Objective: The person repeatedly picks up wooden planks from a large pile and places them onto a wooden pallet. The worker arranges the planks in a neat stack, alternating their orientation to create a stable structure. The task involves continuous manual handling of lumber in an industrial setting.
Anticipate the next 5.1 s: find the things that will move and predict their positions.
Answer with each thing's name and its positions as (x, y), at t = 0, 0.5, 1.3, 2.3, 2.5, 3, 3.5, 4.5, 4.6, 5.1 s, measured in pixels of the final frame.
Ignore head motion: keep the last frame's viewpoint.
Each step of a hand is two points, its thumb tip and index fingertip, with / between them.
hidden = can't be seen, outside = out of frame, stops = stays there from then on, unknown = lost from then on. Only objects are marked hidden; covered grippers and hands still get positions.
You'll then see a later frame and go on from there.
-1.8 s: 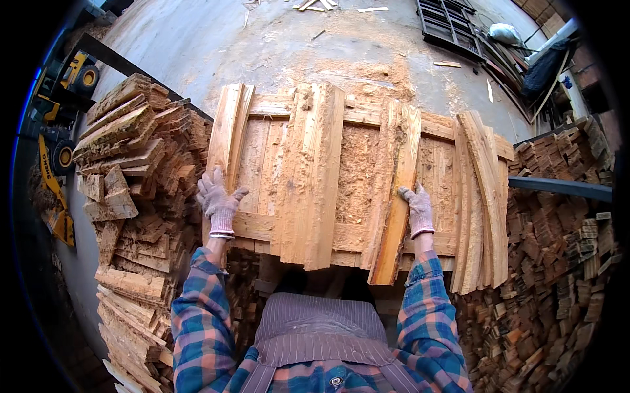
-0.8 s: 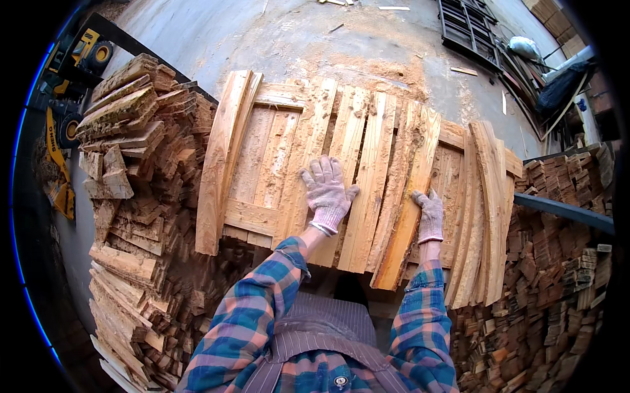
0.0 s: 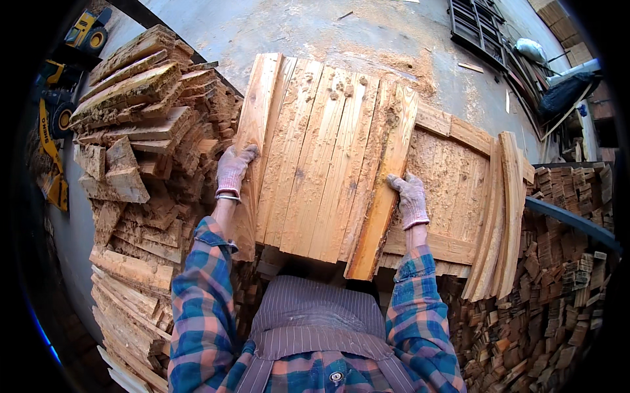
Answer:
reddish wooden plank: (250, 147) (248, 151) (238, 153) (246, 162) stops
orange bark-edged plank: (387, 185) (399, 184) (417, 185) hidden hidden hidden (420, 189) stops
small bundle of orange planks: hidden hidden hidden (124, 285) (126, 266) (172, 299) (338, 225) (437, 178) (441, 185) (469, 209)
left hand: (250, 153)/(249, 149) (245, 154)/(246, 150) (244, 153)/(232, 148) (194, 286)/(198, 283) (169, 302)/(163, 285) (178, 293)/(173, 288) (341, 266)/(309, 231) (457, 215)/(463, 193) (451, 214)/(457, 191) (382, 197)/(376, 175)
right hand: (391, 179)/(391, 173) (403, 177)/(406, 168) (415, 175)/(425, 158) (173, 286)/(145, 261) (153, 264)/(148, 244) (221, 321)/(223, 306) (355, 269)/(347, 227) (419, 184)/(423, 180) (423, 192)/(432, 179) (446, 208)/(474, 188)

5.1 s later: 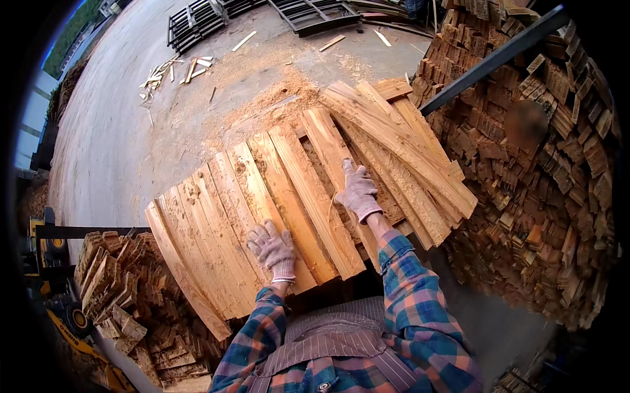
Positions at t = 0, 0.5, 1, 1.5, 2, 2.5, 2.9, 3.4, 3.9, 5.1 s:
reddish wooden plank: (180, 275) (180, 275) (180, 275) (180, 275) (178, 275) (290, 319) (310, 296) (290, 300) (279, 336) (218, 179)
small bundle of orange planks: (330, 192) (334, 189) (333, 185) (314, 199) stops
tan wooden plank: (404, 147) (404, 147) (404, 147) (404, 147) (390, 124) (390, 127) (383, 123) (255, 234) (240, 299) (239, 285)
left hand: (280, 235)/(262, 225) (284, 236)/(263, 227) (286, 236)/(265, 227) (256, 240)/(231, 236) (193, 282)/(171, 285) (322, 313)/(300, 307) (322, 280)/(322, 284) (308, 288)/(308, 285) (308, 329)/(296, 319) (252, 269)/(232, 261)
right hand: (332, 200)/(342, 161) (344, 188)/(351, 154) (352, 177)/(357, 148) (365, 169)/(358, 143) (401, 150)/(400, 115) (397, 151)/(398, 115) (400, 151)/(399, 115) (322, 242)/(296, 214) (269, 297)/(245, 284) (233, 176)/(214, 173)

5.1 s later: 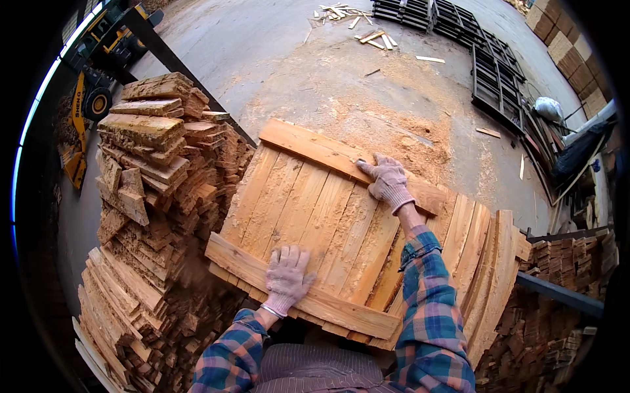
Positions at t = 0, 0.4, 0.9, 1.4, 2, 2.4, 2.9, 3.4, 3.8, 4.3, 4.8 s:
reddish wooden plank: (352, 165) (374, 172) (101, 379) stops
tan wooden plank: (300, 290) (315, 295) (297, 290) (304, 298) stops
pale wide plank: hidden hidden (95, 359) (95, 359) (94, 362) (100, 344) (114, 331) (112, 359) (114, 356) (90, 303) (112, 301)
large bundle of rough planks: hidden hidden hidden (115, 383) (115, 383) (115, 383) (115, 383) (115, 386) (116, 387) (97, 365) (99, 360)
left hand: (313, 274)/(303, 250) (305, 270)/(298, 248) (314, 268)/(299, 242) (164, 392)/(163, 388) (107, 354)/(96, 357) (113, 353)/(106, 353) (154, 388)/(153, 382) outside outside (124, 383)/(123, 365) (125, 371)/(122, 366)
right hand: (376, 185)/(363, 163) (421, 224)/(436, 193) (449, 275)/(456, 252) (159, 332)/(142, 313) (126, 359)/(126, 350) (119, 348)/(115, 332) (115, 341)/(125, 337) (121, 378)/(107, 355) (119, 373)/(120, 359) (98, 346)/(101, 344) (113, 354)/(121, 346)

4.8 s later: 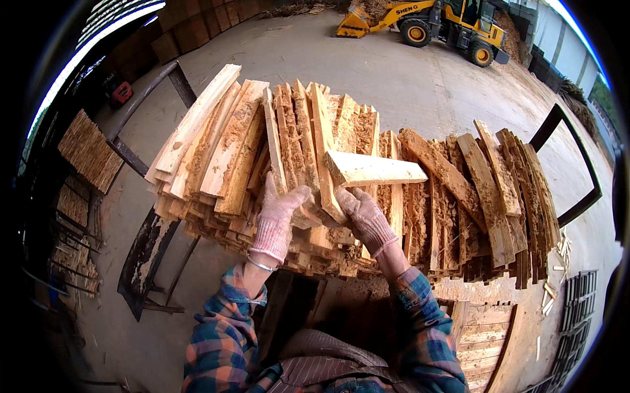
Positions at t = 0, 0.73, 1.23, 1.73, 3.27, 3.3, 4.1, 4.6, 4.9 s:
pale wide plank: (376, 169) (370, 195) (411, 230) stops
large bundle of rough planks: (300, 147) (292, 197) (364, 177) (545, 345) (472, 363) (473, 360) (472, 351) stops
left hand: (297, 201)/(285, 180) (252, 209)/(259, 201) (311, 259)/(304, 221) (487, 373)/(500, 361) (489, 321)/(496, 312) (490, 318)/(498, 310) (481, 311)/(480, 307) (486, 306)/(483, 301) (485, 323)/(490, 302)
right hand: (337, 195)/(336, 197) (308, 222)/(292, 225) (366, 286)/(388, 211) outside/(507, 385) outside outside (464, 379)/(474, 392) (461, 382)/(470, 386) (462, 386)/(472, 388)

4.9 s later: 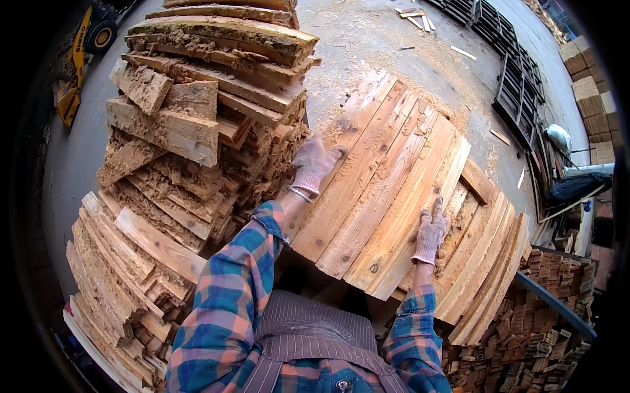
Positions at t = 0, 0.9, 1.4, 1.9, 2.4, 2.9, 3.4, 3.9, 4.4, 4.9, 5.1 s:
pale wide plank: (162, 246) (162, 246) (146, 251) (140, 280) (207, 281) (447, 233) (444, 238) (457, 239) (452, 237) stops
narrow wooden plank: hidden (118, 286) (111, 280) (135, 306) (184, 304) (275, 294) (374, 267) (443, 239) stops
rough-edged wooden plank: (504, 275) (504, 275) (504, 275) (504, 275) (504, 275) (504, 275) (504, 275) (504, 275) (504, 264) (507, 271) (503, 243)
left hand: (342, 152)/(317, 130) (181, 343)/(165, 343) (170, 296)/(146, 296) (192, 313)/(179, 313) (293, 330)/(282, 313) (388, 239)/(381, 207) (394, 245)/(384, 212) (383, 238)/(374, 207) (372, 236)/(366, 205) (375, 238)/(369, 208) (379, 239)/(373, 207)
right hand: (426, 209)/(440, 195) (267, 260)/(253, 222) (191, 294)/(177, 262) (173, 298)/(161, 276) (209, 302)/(199, 273) (453, 222)/(456, 211) (443, 219)/(441, 211) (445, 223)/(472, 211) (492, 265)/(516, 259) (497, 283)/(509, 278) (492, 270)/(508, 256)

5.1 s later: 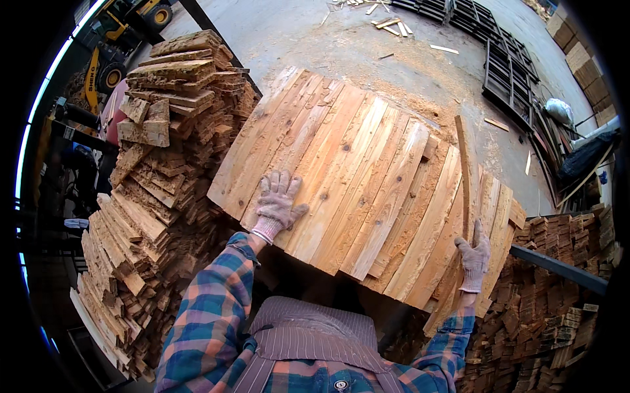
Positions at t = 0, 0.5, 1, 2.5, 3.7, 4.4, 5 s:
rough-edged wooden plank: (469, 206) (342, 106) (364, 107) (354, 93) stops
flat golden plank: (484, 221) (484, 221) (484, 221) (270, 222) (310, 231) (276, 225) hidden
dusty brown plank: hidden (487, 252) (487, 252) (487, 252) (474, 253) (447, 204) (247, 192)
left hand: (306, 207)/(296, 178) (308, 214)/(297, 185) (305, 211)/(293, 181) (262, 222)/(250, 199) (295, 199)/(289, 181) (302, 200)/(293, 186) (116, 285)/(95, 296)
right hand: (460, 241)/(479, 220) (346, 118)/(347, 95) (392, 150)/(405, 124) (293, 237)/(296, 204) (478, 265)/(480, 259) (473, 204)/(467, 190) (171, 223)/(166, 201)

